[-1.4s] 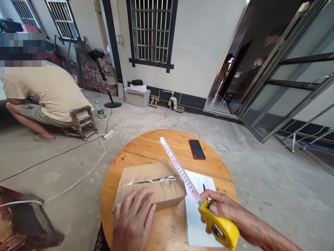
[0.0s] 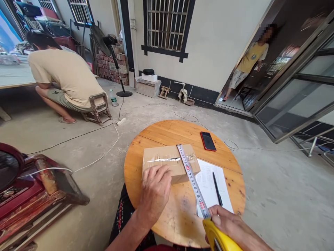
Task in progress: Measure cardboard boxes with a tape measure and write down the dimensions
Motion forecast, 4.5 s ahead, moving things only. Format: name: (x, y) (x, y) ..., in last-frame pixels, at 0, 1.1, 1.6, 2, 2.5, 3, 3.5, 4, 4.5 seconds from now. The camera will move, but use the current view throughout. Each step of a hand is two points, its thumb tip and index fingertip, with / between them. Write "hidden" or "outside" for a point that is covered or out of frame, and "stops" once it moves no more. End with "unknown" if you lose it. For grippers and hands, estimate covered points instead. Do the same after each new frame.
brown cardboard box: (170, 163) (166, 162) (167, 147) (168, 160) (169, 158) stops
yellow tape measure: (220, 238) (220, 232) (209, 225) (201, 220) (190, 214) (189, 220) (190, 221) (199, 238) (200, 201)
left hand: (167, 176)/(174, 173) (166, 171)/(173, 167) (168, 132)/(169, 135) (158, 145)/(159, 140) (151, 164)/(152, 154) (152, 164)/(152, 155) (150, 164)/(149, 154) (152, 166)/(153, 163) (156, 197)/(158, 197)
right hand: (208, 211)/(204, 222) (215, 210)/(210, 218) unknown

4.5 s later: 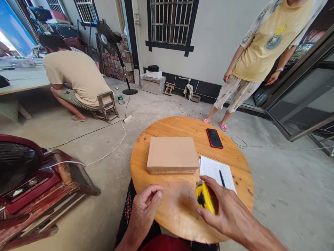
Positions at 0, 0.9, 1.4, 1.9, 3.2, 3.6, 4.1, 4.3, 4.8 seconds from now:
yellow tape measure: (206, 198) (171, 147) stops
black pen: (222, 179) (222, 179) (222, 179) (226, 190) (238, 190) stops
left hand: (161, 192)/(163, 192) (161, 186)/(161, 179) (163, 187)/(161, 180) (210, 219)/(217, 210) (209, 204)/(215, 200) stops
right hand: (198, 204)/(197, 177) (198, 157)/(199, 152) (209, 185)/(203, 181) (230, 197)/(226, 198) (225, 183)/(222, 187) stops

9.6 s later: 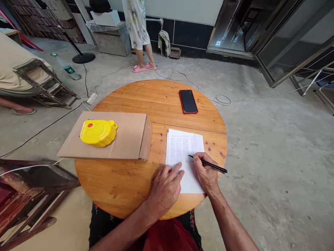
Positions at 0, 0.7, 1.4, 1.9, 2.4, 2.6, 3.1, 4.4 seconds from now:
brown cardboard box: (108, 137) (108, 137) (108, 137) (108, 137) (108, 137) (108, 137) (108, 137) (118, 155)
yellow tape measure: (99, 132) (99, 132) (99, 132) (99, 132) (99, 132) (99, 132) (99, 132) (162, 152)
black pen: (208, 163) (206, 164) (209, 163) (209, 163) (192, 159) (187, 153) stops
left hand: (176, 179)/(184, 172) (176, 180)/(185, 172) (175, 179)/(184, 172) (175, 180)/(184, 173) (175, 189)/(180, 181) (172, 194)/(177, 185) (170, 187)/(176, 178) (73, 177)/(73, 157)
right hand: (195, 156)/(194, 160) (193, 156)/(192, 160) (196, 155)/(194, 159) (200, 153)/(199, 148) (203, 155)/(192, 146) (206, 166)/(200, 156) (199, 156)/(195, 146) (165, 153)/(163, 142)

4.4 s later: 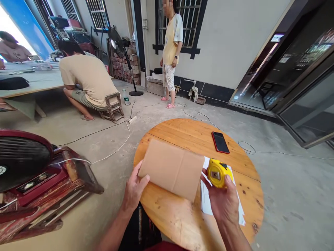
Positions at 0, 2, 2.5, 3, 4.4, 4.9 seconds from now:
brown cardboard box: (172, 169) (183, 175) (183, 175) (181, 175) (182, 171) (182, 170)
yellow tape measure: (219, 174) hidden hidden (254, 190) (234, 167) (234, 169)
left hand: (148, 175)/(144, 161) (147, 225)/(143, 230) (155, 224)/(146, 227) (166, 192)/(170, 188) (180, 182)/(179, 176) (179, 182)/(179, 176)

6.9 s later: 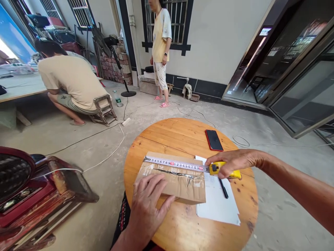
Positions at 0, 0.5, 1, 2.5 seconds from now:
brown cardboard box: (172, 178) (172, 181) (171, 179) (165, 171)
yellow tape measure: (224, 169) (224, 170) (224, 171) outside
left hand: (169, 191)/(169, 184) (169, 191)/(169, 184) (169, 191)/(169, 184) (149, 183)/(151, 178)
right hand: (222, 179)/(207, 170) (222, 179)/(206, 167) (222, 180)/(205, 169) (183, 248)/(176, 242)

